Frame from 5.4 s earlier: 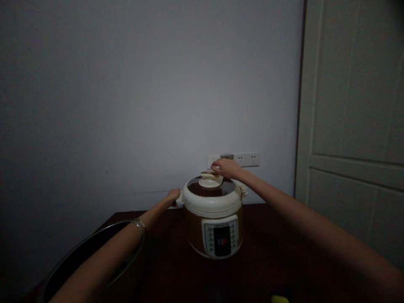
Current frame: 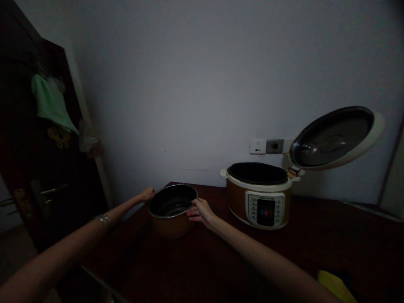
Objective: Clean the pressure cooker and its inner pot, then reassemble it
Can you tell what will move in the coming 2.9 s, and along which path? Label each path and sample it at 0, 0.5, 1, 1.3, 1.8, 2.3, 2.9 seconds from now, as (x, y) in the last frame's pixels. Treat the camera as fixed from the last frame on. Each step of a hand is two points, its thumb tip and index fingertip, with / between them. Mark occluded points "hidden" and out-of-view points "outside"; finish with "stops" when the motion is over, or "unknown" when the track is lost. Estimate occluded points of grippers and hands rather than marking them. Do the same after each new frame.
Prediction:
orange inner pot with black interior: (173, 210) (185, 211) (248, 251) (294, 287) (306, 297) (306, 301) (302, 297)
yellow and black cleaning cloth: (336, 286) (336, 286) (336, 286) (336, 286) (336, 286) (336, 286) outside
left hand: (159, 195)/(155, 199) (163, 193)/(160, 198) (208, 213)/(202, 228) (238, 230)/(228, 249) (248, 243)/(238, 258) (244, 247)/(237, 260) (244, 223)/(238, 229)
right hand: (193, 202)/(190, 202) (215, 197)/(213, 200) (291, 219)/(293, 227) (343, 249)/(335, 249) (357, 257)/(352, 260) (358, 261)/(345, 257) outside

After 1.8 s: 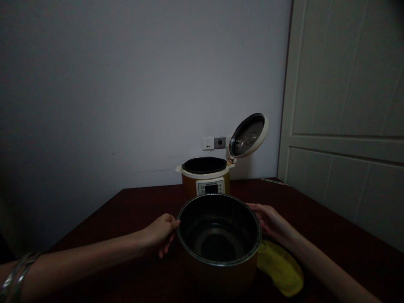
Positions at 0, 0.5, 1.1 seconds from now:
left hand: (185, 219)/(176, 234) (183, 224)/(176, 237) (184, 205)/(182, 212)
right hand: (247, 207)/(245, 210) (247, 209)/(243, 210) (276, 271)/(261, 250)

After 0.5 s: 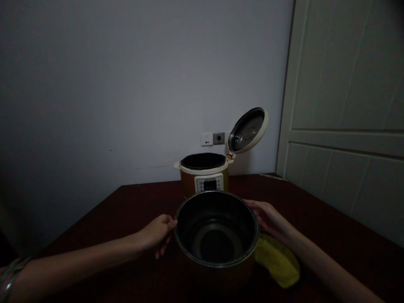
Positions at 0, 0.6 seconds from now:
left hand: (180, 220)/(174, 232) (182, 201)/(180, 208)
right hand: (244, 204)/(241, 205) (272, 263)/(258, 244)

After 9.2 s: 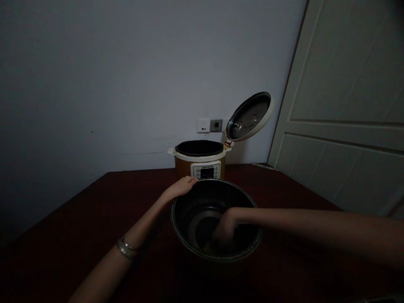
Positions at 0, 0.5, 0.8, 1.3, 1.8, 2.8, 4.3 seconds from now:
yellow and black cleaning cloth: (220, 221) (222, 209) (222, 203) (230, 241) (228, 247) (190, 233) (185, 211)

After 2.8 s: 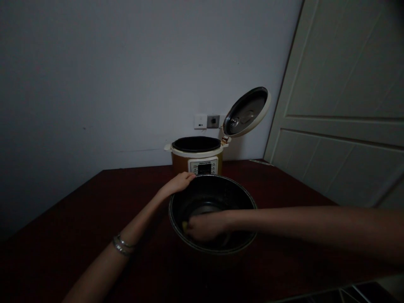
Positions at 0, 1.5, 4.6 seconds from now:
yellow and black cleaning cloth: (188, 228) (182, 206) (233, 235)
right hand: (189, 236)/(190, 244) (176, 213)/(173, 218) (235, 243)/(233, 245)

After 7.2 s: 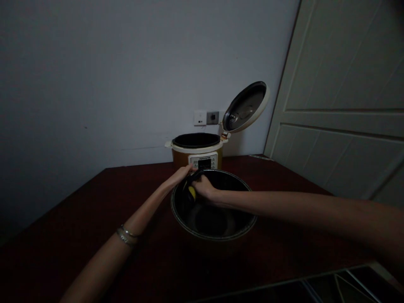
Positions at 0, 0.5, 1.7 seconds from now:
yellow and black cleaning cloth: (193, 190) (245, 213) hidden
left hand: (195, 164)/(199, 173) (192, 170)/(190, 179) (195, 169)/(186, 178)
right hand: (189, 183)/(185, 179) (218, 210)/(218, 210) unknown

